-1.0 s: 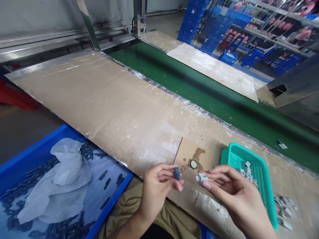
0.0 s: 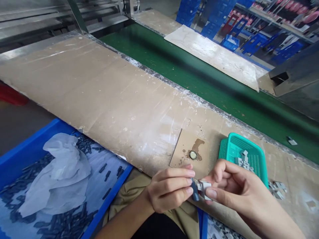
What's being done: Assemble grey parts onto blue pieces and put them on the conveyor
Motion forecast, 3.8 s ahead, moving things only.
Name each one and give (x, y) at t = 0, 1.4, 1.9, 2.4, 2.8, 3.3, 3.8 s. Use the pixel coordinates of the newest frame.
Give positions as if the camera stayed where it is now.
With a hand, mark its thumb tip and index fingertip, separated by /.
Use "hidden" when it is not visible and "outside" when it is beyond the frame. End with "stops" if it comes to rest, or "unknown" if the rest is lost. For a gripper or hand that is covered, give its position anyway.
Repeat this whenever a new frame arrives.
small grey part: (205, 190) (277, 120) stops
dark blue plastic piece: (194, 190) (272, 118) stops
small grey part: hidden hidden (243, 159) (258, 157) (205, 152) (195, 156) (206, 178)
dark blue plastic piece: hidden hidden hidden (108, 168) (122, 185) (139, 186) (187, 172)
right hand: (206, 191)/(219, 186) (247, 142)/(245, 139) (233, 161)/(226, 157) (247, 159)/(239, 153) (203, 155)/(200, 148) (198, 159)/(196, 151) (209, 182)/(213, 170)

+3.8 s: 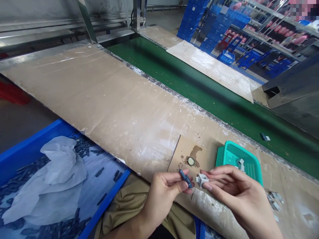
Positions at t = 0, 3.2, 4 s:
small grey part: (202, 180) outside outside
dark blue plastic piece: (185, 179) outside outside
small grey part: hidden (246, 167) (204, 165)
dark blue plastic piece: hidden (110, 181) (178, 175)
left hand: (193, 182)/(190, 170) (96, 190)/(96, 181) (180, 173)/(176, 174)
right hand: (206, 187)/(210, 176) (234, 169)/(225, 161) (203, 172)/(201, 167)

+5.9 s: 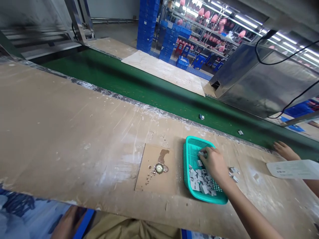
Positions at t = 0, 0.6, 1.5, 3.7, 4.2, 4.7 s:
small grey part: (204, 155) (184, 162) (163, 173) (232, 155) stops
dark blue plastic piece: hidden (72, 218) (127, 195) (229, 153) stops
small grey part: hidden hidden hidden (202, 164) (178, 166) (158, 173)
left hand: (89, 215)/(83, 207) (72, 226)/(72, 219) (113, 213)/(112, 193) (93, 199)/(90, 200) (88, 199)/(95, 195) (88, 196)/(96, 190)
right hand: (201, 153)/(201, 154) (184, 163)/(181, 159) (165, 176)/(168, 165) (203, 164)/(196, 158) (180, 171)/(178, 165) (163, 174)/(158, 171)

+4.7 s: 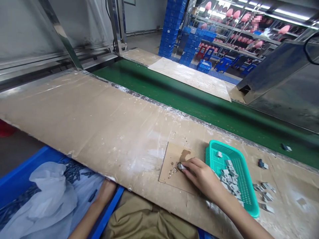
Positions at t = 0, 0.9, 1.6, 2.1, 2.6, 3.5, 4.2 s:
small grey part: (182, 167) (187, 178) (187, 186) (258, 159) (253, 153) stops
dark blue plastic piece: hidden (142, 196) (181, 183) (252, 156) stops
small grey part: (219, 155) (219, 155) (219, 155) (219, 155) (218, 153) (185, 167) (188, 180)
dark blue plastic piece: hidden hidden hidden hidden hidden (92, 200) (158, 184)
left hand: (118, 177)/(123, 175) (142, 196)/(142, 192) (186, 184)/(185, 185) unknown
right hand: (185, 170)/(181, 166) (188, 182)/(187, 177) (187, 190)/(188, 189) (258, 155)/(259, 156) (216, 152)/(219, 152) (188, 171)/(187, 168) (189, 179)/(187, 182)

